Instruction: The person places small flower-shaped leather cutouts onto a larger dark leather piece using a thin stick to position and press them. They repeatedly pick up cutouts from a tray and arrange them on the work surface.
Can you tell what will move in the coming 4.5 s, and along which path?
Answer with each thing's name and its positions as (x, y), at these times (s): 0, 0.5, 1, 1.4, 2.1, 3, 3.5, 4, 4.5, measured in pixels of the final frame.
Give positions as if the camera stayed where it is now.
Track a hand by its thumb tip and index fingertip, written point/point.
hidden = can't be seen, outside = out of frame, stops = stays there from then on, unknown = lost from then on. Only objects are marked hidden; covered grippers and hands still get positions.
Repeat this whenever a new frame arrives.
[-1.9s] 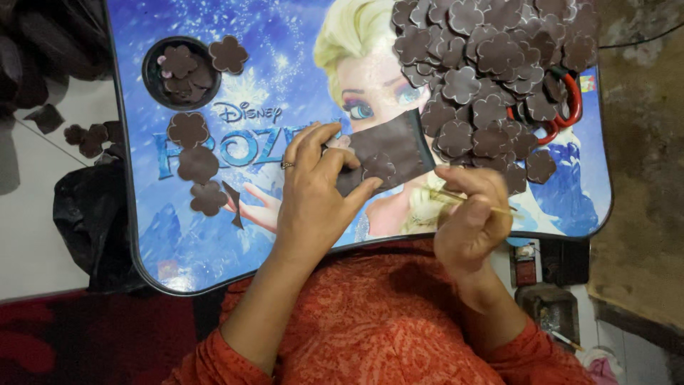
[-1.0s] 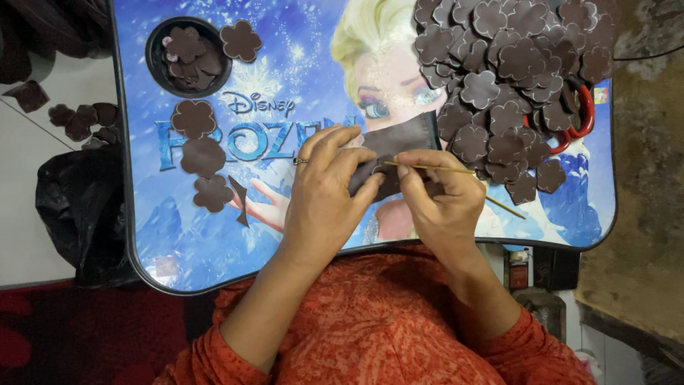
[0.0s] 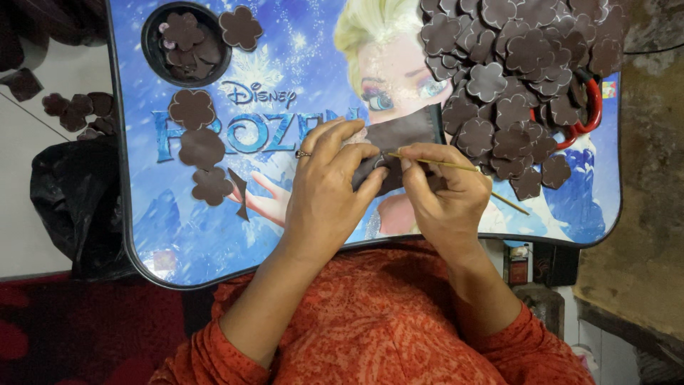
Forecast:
thin yellow stick: (433, 161) (503, 171) hidden hidden (473, 198) (444, 191) (445, 192) (469, 194) (486, 216)
brown leather flower cutout: (386, 163) (391, 167) (392, 173) (392, 173) (395, 177) (395, 172) (393, 173) (395, 171) (395, 178)
left hand: (380, 173)/(371, 152) (378, 176)/(367, 163) (357, 155)/(361, 139) (358, 158)/(364, 142) (380, 171)/(380, 151) (383, 175)/(379, 160) (382, 176)/(379, 163) (382, 173)/(382, 150) (391, 184)/(389, 164)
right hand: (411, 157)/(408, 149) (483, 163)/(477, 150) (499, 178)/(487, 160) (452, 175)/(452, 157) (469, 190)/(441, 180) (431, 186)/(415, 194) (431, 186)/(418, 191) (460, 188)/(438, 188) (475, 197)/(467, 166)

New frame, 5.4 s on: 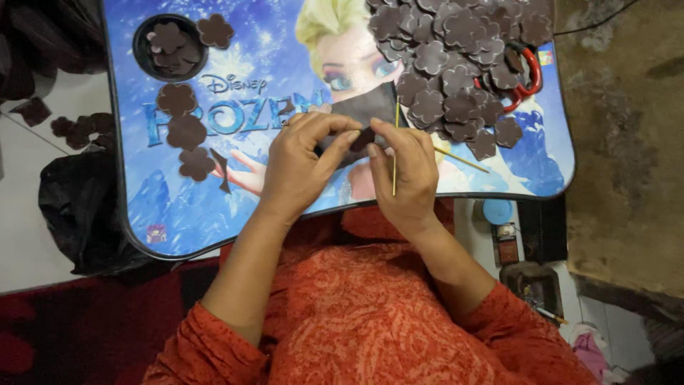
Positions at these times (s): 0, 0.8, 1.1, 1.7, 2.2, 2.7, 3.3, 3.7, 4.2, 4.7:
thin yellow stick: (395, 148) (419, 141) (420, 142) (404, 139) (415, 154) (371, 144) (325, 104) (350, 106) (381, 109) (411, 112)
small pink flower template: (324, 109) (324, 109) (324, 109) (324, 109) (324, 109) (324, 109) (310, 98) (318, 102) (397, 103) (366, 120)
brown leather flower cutout: (362, 138) (358, 119) (354, 99) (187, 21) (175, 37) stops
brown leather flower cutout: (176, 101) (176, 101) (176, 101) (176, 101) (176, 101) (168, 73) (151, 75) (154, 61) (264, 89) (346, 109)
left hand: (354, 135)/(351, 126) (355, 118)/(353, 111) (347, 109)/(345, 95) (161, 12)/(156, 1) (151, 81)/(133, 63) (174, 93)/(149, 77) (141, 90)/(130, 73) (149, 76)/(139, 61) (333, 133)/(337, 115) (347, 131)/(335, 92)
right hand: (377, 147)/(380, 125) (409, 143)/(403, 126) (407, 140)/(399, 125) (392, 139)/(381, 123) (407, 134)/(394, 100) (365, 135)/(355, 121) (305, 113)/(310, 77) (324, 98)/(330, 91) (407, 97)/(415, 88) (378, 108)/(381, 95)

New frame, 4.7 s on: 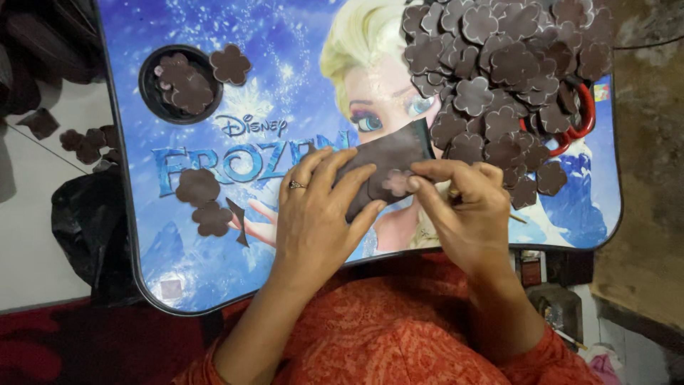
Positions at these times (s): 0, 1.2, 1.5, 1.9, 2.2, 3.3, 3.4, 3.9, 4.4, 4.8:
thin yellow stick: (453, 192) (415, 190) (416, 190) (444, 199) (428, 204) (419, 197) stops
small pink flower template: (398, 182) (383, 186) stops
left hand: (380, 209)/(369, 168) (371, 202)/(362, 172) (367, 203)/(362, 173) (368, 201)/(363, 167) (368, 202)/(365, 170) (367, 197)/(363, 176) (367, 197)/(362, 176) (376, 204)/(364, 174) stops
right hand: (415, 182)/(420, 169) (392, 182)/(404, 183) (393, 182)/(405, 183) (412, 193)/(420, 181) (398, 196)/(403, 180) (400, 188)/(404, 181) (401, 187)/(404, 180) (408, 188)/(407, 173) (406, 187)/(404, 179) (408, 187)/(404, 179)

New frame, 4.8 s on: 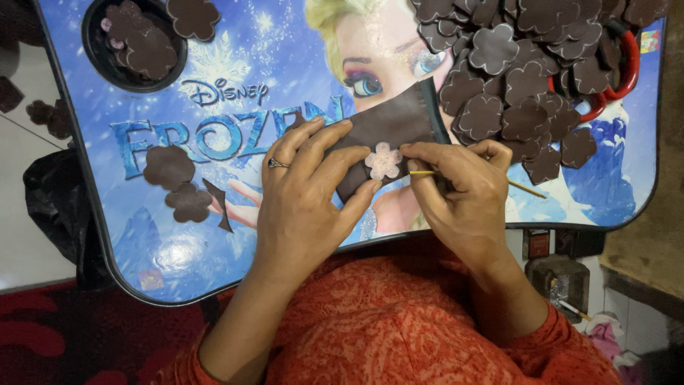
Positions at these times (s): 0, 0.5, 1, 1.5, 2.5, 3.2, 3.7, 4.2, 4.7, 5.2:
thin yellow stick: (423, 173) (421, 171) (430, 181) (440, 194) (400, 177) (400, 163) (407, 160) (408, 158) (415, 159) (428, 150)
rectangular dark leather piece: (386, 134) (387, 133) (382, 138) (378, 140) (374, 139) stops
left hand: (374, 184)/(362, 152) (376, 179)/(364, 153) (367, 193)/(380, 149) (365, 213)/(375, 157) (365, 216)/(369, 164) (365, 211)/(366, 159) (367, 209)/(368, 155) (366, 210)/(368, 157) (368, 209)/(370, 155) (371, 210)/(373, 154)
right hand: (412, 163)/(407, 154) (391, 171)/(404, 153) (471, 161)/(454, 149) (408, 183)/(401, 182) (384, 170)/(382, 172) (385, 152)/(384, 160) (396, 149)/(395, 156) (394, 147)/(391, 157) (401, 149)/(394, 159) (414, 134)/(410, 145)

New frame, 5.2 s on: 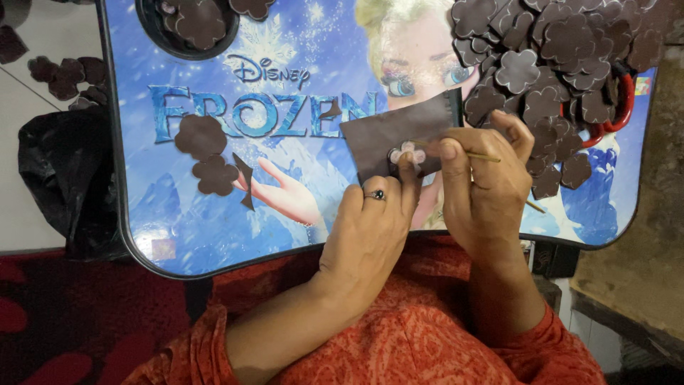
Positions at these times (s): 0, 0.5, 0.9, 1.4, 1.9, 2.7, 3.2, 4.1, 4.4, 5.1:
thin yellow stick: (460, 153) (461, 157) (462, 160) (468, 163) (476, 173) (465, 182) (458, 190) (457, 189) (450, 190) (457, 193)
left hand: (392, 205)/(403, 152) (396, 206)/(409, 156) (394, 203)/(410, 152) (395, 205)/(410, 150) (396, 205)/(412, 152) (395, 205)/(407, 155) (389, 202)/(409, 152) (395, 172)/(404, 164) (395, 173)/(400, 167) (389, 178)/(398, 169)
right hand: (449, 138)/(442, 147) (452, 141)/(446, 150) (452, 144)/(445, 155) (459, 150)/(450, 161) (465, 157)/(458, 169) (455, 169)/(451, 184) (445, 177)/(439, 187) (441, 176)/(438, 188) (436, 178)/(435, 186) (446, 180)/(443, 190)

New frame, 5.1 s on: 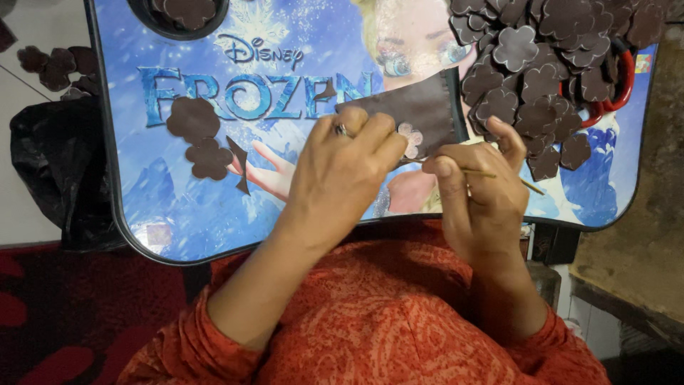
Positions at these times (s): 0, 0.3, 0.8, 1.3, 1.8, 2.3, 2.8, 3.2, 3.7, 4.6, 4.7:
thin yellow stick: (453, 168) (450, 160) (430, 160) (432, 159) (442, 149) (452, 140) (427, 138) (439, 151) (453, 170) (450, 139) (468, 131)
small pink flower template: (407, 140) (403, 138) (402, 137) (402, 137) (405, 136) (393, 125) (378, 113) (397, 120) (415, 149) (412, 128) (428, 119)
brown leather flower cutout: hidden hidden hidden hidden hidden (405, 143) (397, 139) (501, 110) hidden hidden hidden
brown leather flower cutout: (192, 120) (192, 120) (192, 120) (192, 120) (192, 120) (192, 120) (192, 120) (192, 120) (192, 120) (194, 111) (193, 86)
left hand: (385, 156)/(394, 146) (392, 187)/(398, 143) (386, 193)/(396, 155) (390, 191)/(398, 148) (405, 152)/(398, 112) (388, 135)/(379, 118) (366, 124)/(363, 108) (377, 127)/(383, 108) (401, 163)/(404, 146) (149, 93)/(137, 87) (155, 79)/(146, 77)
right hand: (442, 155)/(439, 166) (441, 148)/(432, 157) (415, 146)/(411, 157) (419, 149)/(413, 160) (504, 141)/(485, 124) (438, 148)/(437, 124) (400, 157)/(420, 128) (512, 110)/(521, 100) (418, 162)/(421, 142) (426, 133)/(420, 117) (444, 125)/(437, 106)

